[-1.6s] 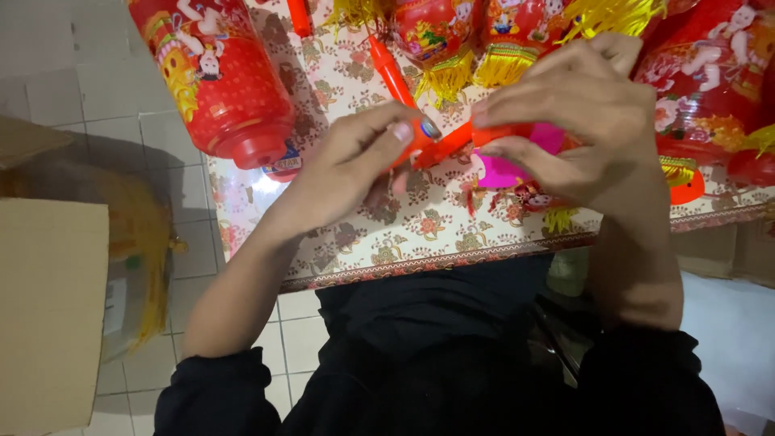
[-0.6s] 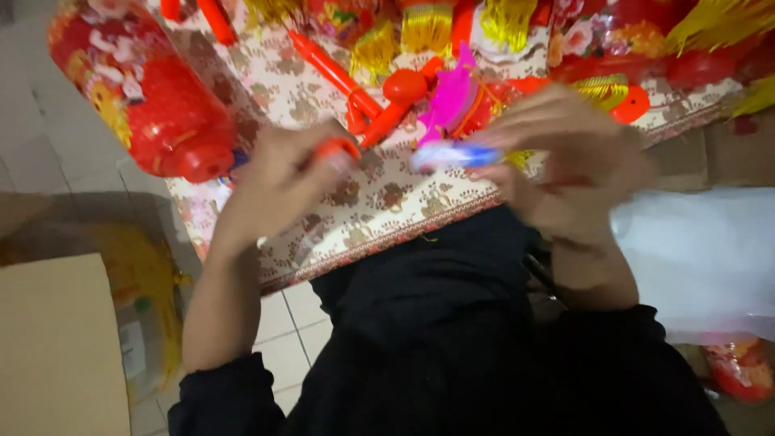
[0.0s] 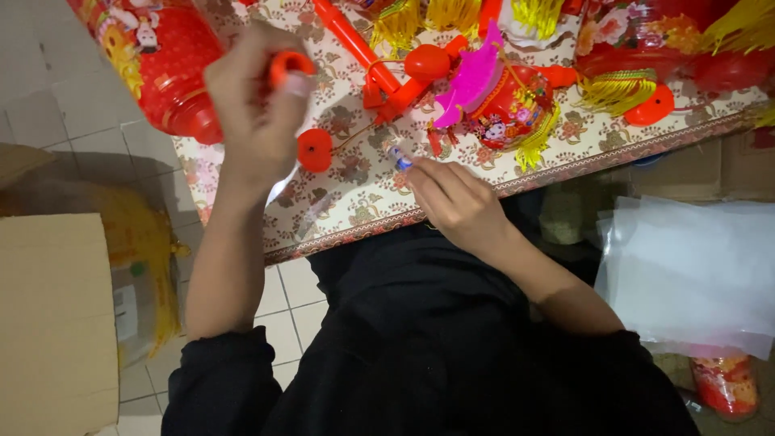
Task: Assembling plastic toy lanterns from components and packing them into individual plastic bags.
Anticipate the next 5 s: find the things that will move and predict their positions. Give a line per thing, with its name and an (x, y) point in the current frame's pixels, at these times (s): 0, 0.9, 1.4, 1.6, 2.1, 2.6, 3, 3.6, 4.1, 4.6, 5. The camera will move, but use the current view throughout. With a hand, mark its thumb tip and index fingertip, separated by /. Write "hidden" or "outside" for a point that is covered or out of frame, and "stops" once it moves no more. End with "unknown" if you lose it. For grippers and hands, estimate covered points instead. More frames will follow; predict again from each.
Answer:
red plastic handle tube: (288, 70) (401, 152) (356, 117) (318, 92) (268, 30) (166, 15) (312, 135) (327, 73) (308, 63) (303, 53) (322, 47)
blue and white battery: (401, 160) hidden hidden (386, 168) stops
blue and white battery: hidden hidden hidden (438, 137) (404, 149) (400, 162) stops
left hand: (298, 74)/(307, 72) (406, 173)/(410, 135) (427, 147)/(418, 147) (397, 100)/(406, 102) (253, 38)/(282, 18) (167, 40)/(181, 1) (342, 184)/(334, 146) (341, 84)/(333, 59) (320, 73)/(313, 38) (319, 63)/(312, 30) (335, 65)/(326, 27)
right hand: (405, 175)/(408, 173) (421, 160)/(437, 140) (430, 153)/(430, 137) (445, 149)/(452, 131) (416, 165)/(418, 154) (442, 83)/(432, 72) (392, 107)/(361, 88) (392, 88)/(392, 78) (389, 81)/(375, 72) (405, 21)/outside (398, 42)/outside

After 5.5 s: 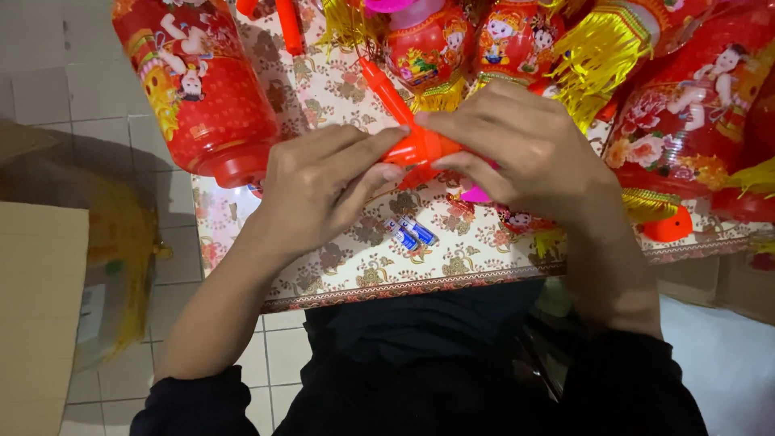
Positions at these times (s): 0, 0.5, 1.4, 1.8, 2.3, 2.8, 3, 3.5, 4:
red plastic handle tube: (397, 150) (382, 156) (395, 145) (402, 145) (407, 144) (400, 146) (400, 153) (394, 157) (415, 150)
left hand: (395, 165)/(402, 138) (404, 153)/(406, 139) (402, 152)/(396, 126) (388, 153)/(393, 120) (407, 159)/(400, 124) (399, 146)/(391, 128) (414, 161)/(392, 140) (399, 152)/(405, 126) (414, 164)/(413, 130)
right hand: (432, 161)/(427, 122) (429, 175)/(426, 133) (435, 163)/(443, 128) (440, 166)/(451, 127) (443, 159)/(455, 118) (440, 166)/(451, 126) (448, 172)/(455, 131) (444, 172)/(464, 134) (446, 170)/(461, 125)

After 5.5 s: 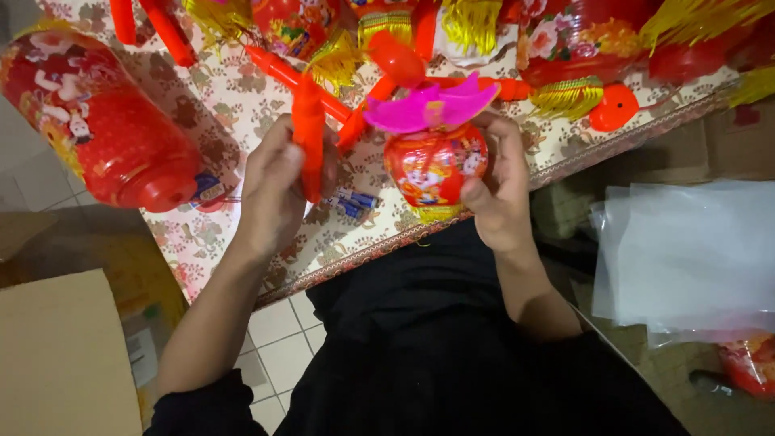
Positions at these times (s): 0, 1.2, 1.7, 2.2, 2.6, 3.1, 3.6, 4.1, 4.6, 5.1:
red plastic handle tube: (310, 157) (284, 172) (261, 163) (259, 163) (258, 163) (265, 172) (274, 175) (283, 178) (322, 130) (322, 126)
small red lantern with pink roof: (436, 157) (324, 132) (279, 123) (275, 110) (272, 99) (274, 107) (307, 169) (346, 143) (397, 128) (403, 109)
blue and white battery: (349, 208) (349, 208) (315, 235) (305, 227) (294, 218) stops
blue and white battery: (361, 199) hidden (326, 212) (299, 217) (301, 203) stops
white wiping cloth: (466, 46) (466, 46) (466, 46) (466, 46) (466, 46) (434, 21) (448, 14) (486, 27) (472, 62) (456, 98)
left hand: (295, 147)/(334, 133) (273, 139)/(269, 96) (181, 149)/(224, 90) unknown
right hand: (468, 189)/(473, 119) (498, 188)/(467, 168) (308, 262)/(295, 227) (338, 201)/(323, 193) (415, 89)/(417, 80) (451, 12)/(447, 6) outside outside (471, 117)/(479, 65) (441, 127)/(457, 84)

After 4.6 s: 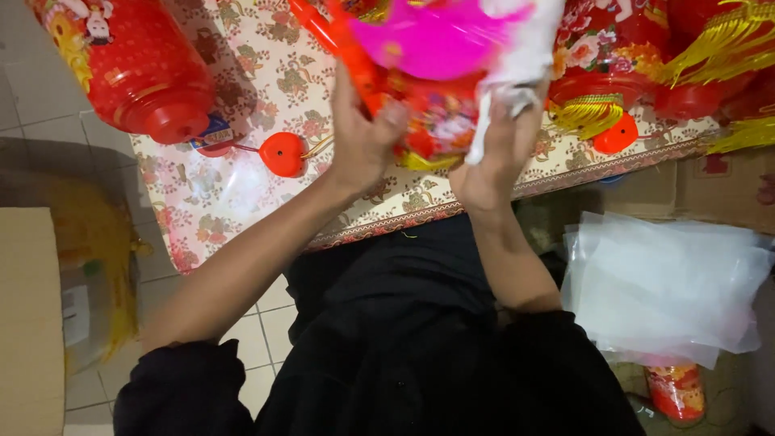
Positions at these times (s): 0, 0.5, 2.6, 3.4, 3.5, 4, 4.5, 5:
red plastic handle tube: (369, 87) (370, 83) hidden (401, 122) (405, 130) (419, 140) (422, 150) (425, 151)
small red lantern with pink roof: (438, 103) (449, 84) hidden (474, 127) (471, 127) (486, 145) (476, 136) (488, 148)
white wiping cloth: (521, 55) (513, 78) (354, 174) (529, 151) (528, 134) (544, 165) (530, 152) (536, 166)
left hand: (398, 101)/(379, 36) (402, 70)/(368, 13) unknown
right hand: (513, 105)/(523, 61) (496, 102)/(516, 66) (350, 173)/(355, 149) (553, 166)/(530, 119) (522, 145)/(535, 99) (538, 150)/(546, 118) (526, 156)/(557, 111) (515, 167)/(558, 112)

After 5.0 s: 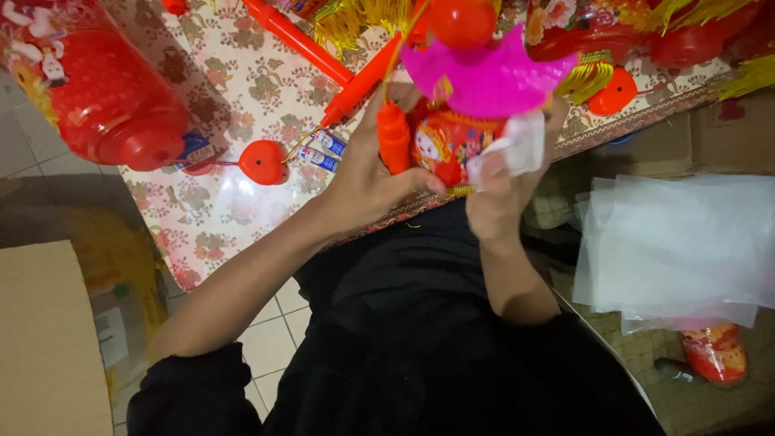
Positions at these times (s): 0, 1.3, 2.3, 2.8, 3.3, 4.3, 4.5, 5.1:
red plastic handle tube: (395, 148) (395, 156) (392, 164) (376, 154) (412, 181) (400, 171) stops
small red lantern with pink roof: (460, 136) (476, 146) (457, 144) (431, 129) (465, 162) (456, 148) (452, 138) (461, 146)
white wiping cloth: (515, 148) (565, 138) (545, 123) (610, 102) (525, 167) (530, 161) (536, 148) (543, 143)
left hand: (448, 188)/(443, 104) (434, 162)/(447, 126) (430, 151)/(439, 121) (386, 128)/(409, 113) (431, 174)/(445, 122) (443, 194)/(444, 137) (435, 180)/(434, 118) (435, 159)/(440, 105)
right hand: (491, 152)/(534, 86) (510, 146)/(539, 118) (531, 110)/(552, 87) (634, 131)/(689, 115) (520, 196)/(509, 134) (462, 195)/(519, 123) (481, 176)/(485, 143) (466, 175)/(540, 104)

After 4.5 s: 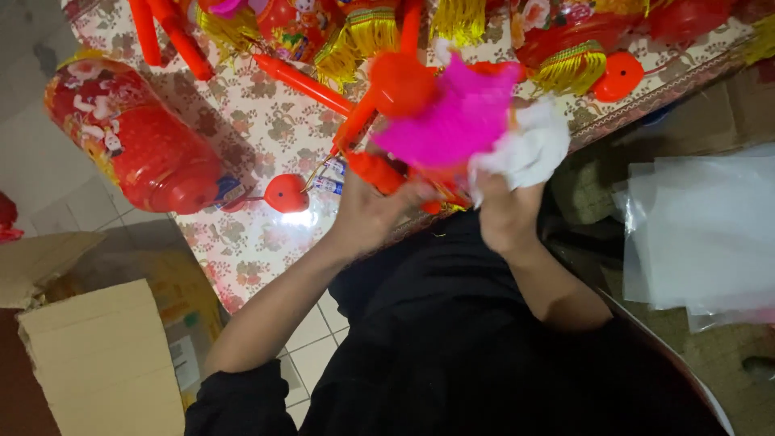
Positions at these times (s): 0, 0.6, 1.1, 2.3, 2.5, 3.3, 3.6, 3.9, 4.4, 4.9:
red plastic handle tube: (394, 184) (394, 185) (397, 193) (409, 200) (418, 188) (396, 192) (394, 194) (387, 200) (388, 188) (409, 207)
small red lantern with pink roof: (442, 148) (450, 154) (437, 150) (443, 152) (453, 154) (422, 142) (408, 139) (410, 138) (434, 155) (447, 171)
white wiping cloth: (530, 145) (533, 140) (521, 135) (502, 150) (526, 144) (493, 151) (468, 148) (476, 145) (512, 166) (520, 157)
left hand: (430, 189)/(423, 132) (425, 169)/(428, 119) (423, 179)/(415, 115) (417, 161)/(427, 131) (421, 173)/(436, 155) (407, 163)/(405, 120) (381, 142)/(395, 121) (365, 125)/(392, 104) (418, 187)/(414, 122) (450, 215)/(430, 157)
right hand: (479, 179)/(479, 147) (463, 180)/(525, 103) (497, 179)/(523, 142) (445, 185)/(471, 120) (508, 151)/(506, 137) (451, 182)/(460, 144) (421, 192)/(444, 115) (447, 171)/(458, 117) (471, 186)/(477, 154) (477, 165)/(499, 113)

